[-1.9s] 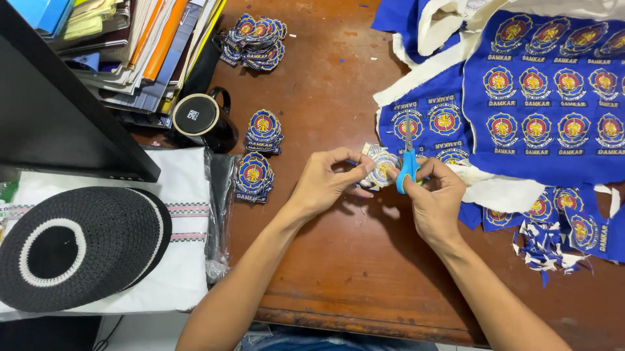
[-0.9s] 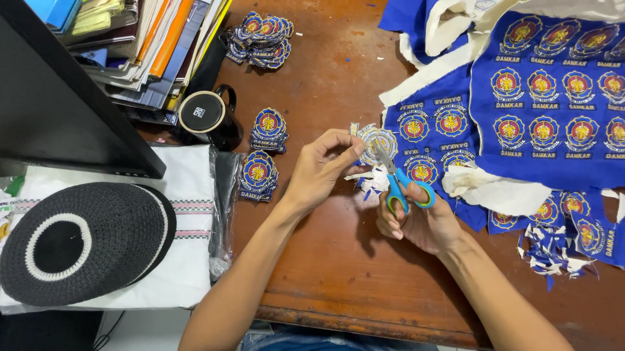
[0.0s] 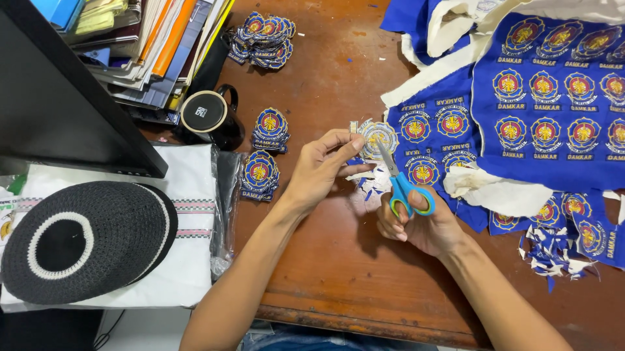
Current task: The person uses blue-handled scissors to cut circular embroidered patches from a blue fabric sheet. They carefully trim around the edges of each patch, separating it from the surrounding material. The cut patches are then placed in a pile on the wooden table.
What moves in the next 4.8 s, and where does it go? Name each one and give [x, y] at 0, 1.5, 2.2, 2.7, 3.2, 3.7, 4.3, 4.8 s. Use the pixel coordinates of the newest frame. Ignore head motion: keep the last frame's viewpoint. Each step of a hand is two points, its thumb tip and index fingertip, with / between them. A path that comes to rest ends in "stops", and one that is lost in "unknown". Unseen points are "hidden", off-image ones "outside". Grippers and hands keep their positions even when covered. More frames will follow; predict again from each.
blue-handled scissors: [398, 179] [390, 182] [390, 179] [437, 151] [443, 148] [423, 159] [420, 162] [414, 166]
round embroidered patch with white backing: [376, 140] [374, 132] [375, 130] [407, 158] [412, 157] [392, 169] [399, 165] [394, 167]
left hand: [366, 141]/[369, 143] [358, 138]/[363, 140] [354, 137]/[361, 145] [380, 164]/[384, 166] [363, 181]/[370, 155] [376, 165]/[375, 138] [383, 168]/[383, 153] [377, 162]/[379, 162]
right hand: [411, 193]/[400, 222] [399, 190]/[390, 220] [401, 190]/[390, 220] [417, 159]/[438, 175] [423, 159]/[446, 175] [403, 173]/[424, 184] [404, 182]/[429, 190] [403, 187]/[425, 192]

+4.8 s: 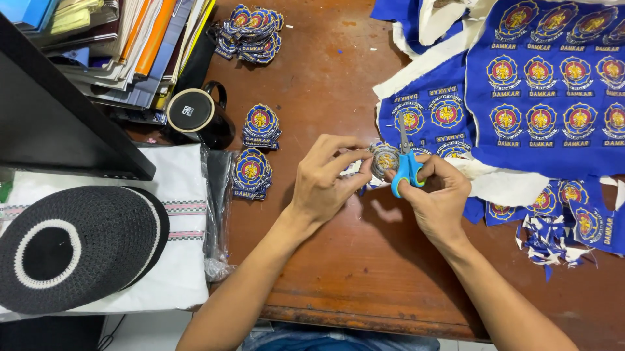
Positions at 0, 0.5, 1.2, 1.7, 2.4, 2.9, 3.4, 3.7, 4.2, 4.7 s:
blue-handled scissors: [406, 159] [415, 152] [403, 157] [396, 170] [386, 178] [382, 178] stops
round embroidered patch with white backing: [386, 161] [390, 156] [383, 162] [369, 145] [373, 143] stops
left hand: [368, 156]/[369, 157] [360, 157]/[363, 152] [374, 159]/[370, 132] [354, 142]/[348, 123] [360, 144]/[358, 129] stops
right hand: [396, 180]/[418, 185] [404, 171]/[425, 180] [395, 178]/[416, 183] [388, 190]/[399, 201] [395, 192]/[385, 220] [397, 191]/[383, 221] [396, 190]/[383, 221] [395, 191]/[382, 220] stops

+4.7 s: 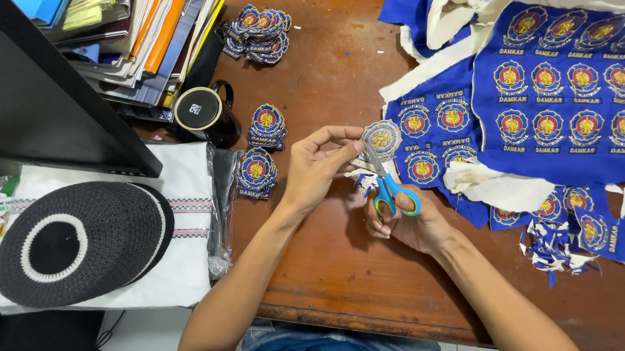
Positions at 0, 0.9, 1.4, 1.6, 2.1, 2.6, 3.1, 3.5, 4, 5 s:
blue-handled scissors: [386, 181] [387, 178] [386, 180] [385, 181] [389, 179] [421, 162] [425, 157] [417, 162] [412, 160] [386, 180]
round embroidered patch with white backing: [380, 142] [380, 141] [379, 141] [379, 140] [385, 145] [388, 150] [405, 166] [402, 171] [399, 171] [373, 139]
left hand: [366, 145]/[361, 133] [367, 143]/[362, 130] [365, 144]/[358, 131] [366, 147]/[360, 134] [372, 150]/[366, 136] [375, 154]/[369, 137] [393, 164]/[392, 159] [391, 168]/[393, 165] [385, 167]/[386, 166] [355, 145]/[355, 143]
right hand: [397, 195]/[383, 220] [404, 192]/[384, 220] [398, 196]/[384, 222] [395, 200]/[382, 222] [401, 193]/[383, 219] [397, 175]/[414, 189] [409, 175]/[432, 186] [409, 182]/[428, 189] [405, 182]/[423, 188] [391, 190]/[388, 218]

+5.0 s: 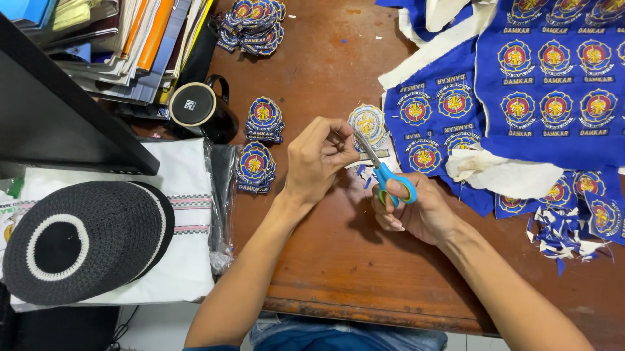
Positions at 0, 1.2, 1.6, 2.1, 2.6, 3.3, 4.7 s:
round embroidered patch with white backing: [367, 130] [368, 129] [368, 130] [368, 132] [367, 132] [369, 132] [376, 142]

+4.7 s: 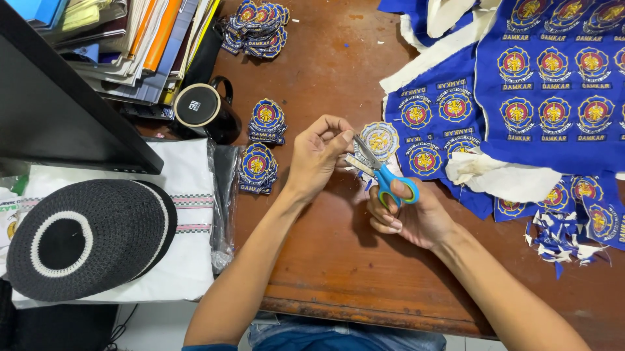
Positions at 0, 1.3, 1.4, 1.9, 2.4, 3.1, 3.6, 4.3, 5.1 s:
blue-handled scissors: [383, 173] [380, 174] [380, 173] [378, 172] [389, 163] [440, 136] [443, 137] [426, 144] [427, 144]
round embroidered patch with white backing: [377, 143] [378, 139] [378, 139] [377, 138] [381, 135] [408, 147] [409, 146] [391, 163] [386, 154]
left hand: [353, 132]/[351, 132] [356, 131]/[359, 133] [356, 130]/[359, 133] [353, 128]/[358, 133] [359, 132]/[360, 132] [369, 138]/[368, 141] [361, 160]/[365, 135] [382, 156]/[383, 145] [378, 146]/[377, 139]
right hand: [393, 183]/[388, 213] [386, 183]/[378, 213] [386, 182]/[379, 214] [382, 181]/[380, 211] [388, 178]/[388, 199] [421, 152]/[442, 168] [422, 148]/[442, 167] [405, 156]/[425, 172] [408, 157]/[427, 173]

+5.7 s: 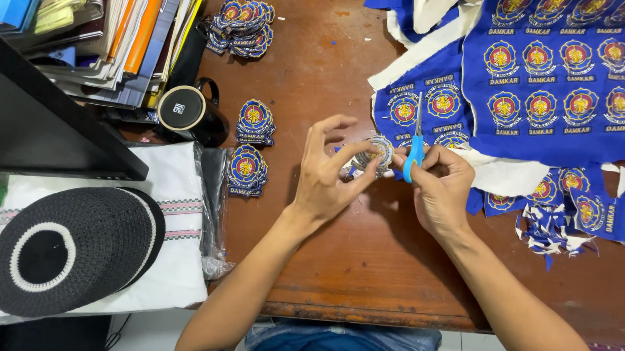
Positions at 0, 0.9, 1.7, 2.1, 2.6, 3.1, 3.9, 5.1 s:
blue-handled scissors: [417, 144] [409, 150] [410, 148] [392, 161] [378, 170] [378, 170] [398, 149] [417, 144]
round embroidered patch with white backing: [375, 155] [373, 157] [375, 165] [350, 148] [348, 143] [346, 143] [364, 154] [383, 152]
left hand: [375, 156]/[372, 148] [377, 164]/[380, 161] [380, 164]/[375, 159] [352, 140]/[347, 135] [348, 135]/[346, 131] [346, 137]/[342, 131] [363, 149]/[363, 144] [365, 157]/[368, 146]
right hand: [394, 158]/[418, 173] [386, 166]/[407, 181] [390, 164]/[413, 179] [388, 178]/[390, 199] [382, 180]/[381, 209] [380, 180]/[383, 207] [377, 165]/[399, 182] [399, 153]/[418, 174]

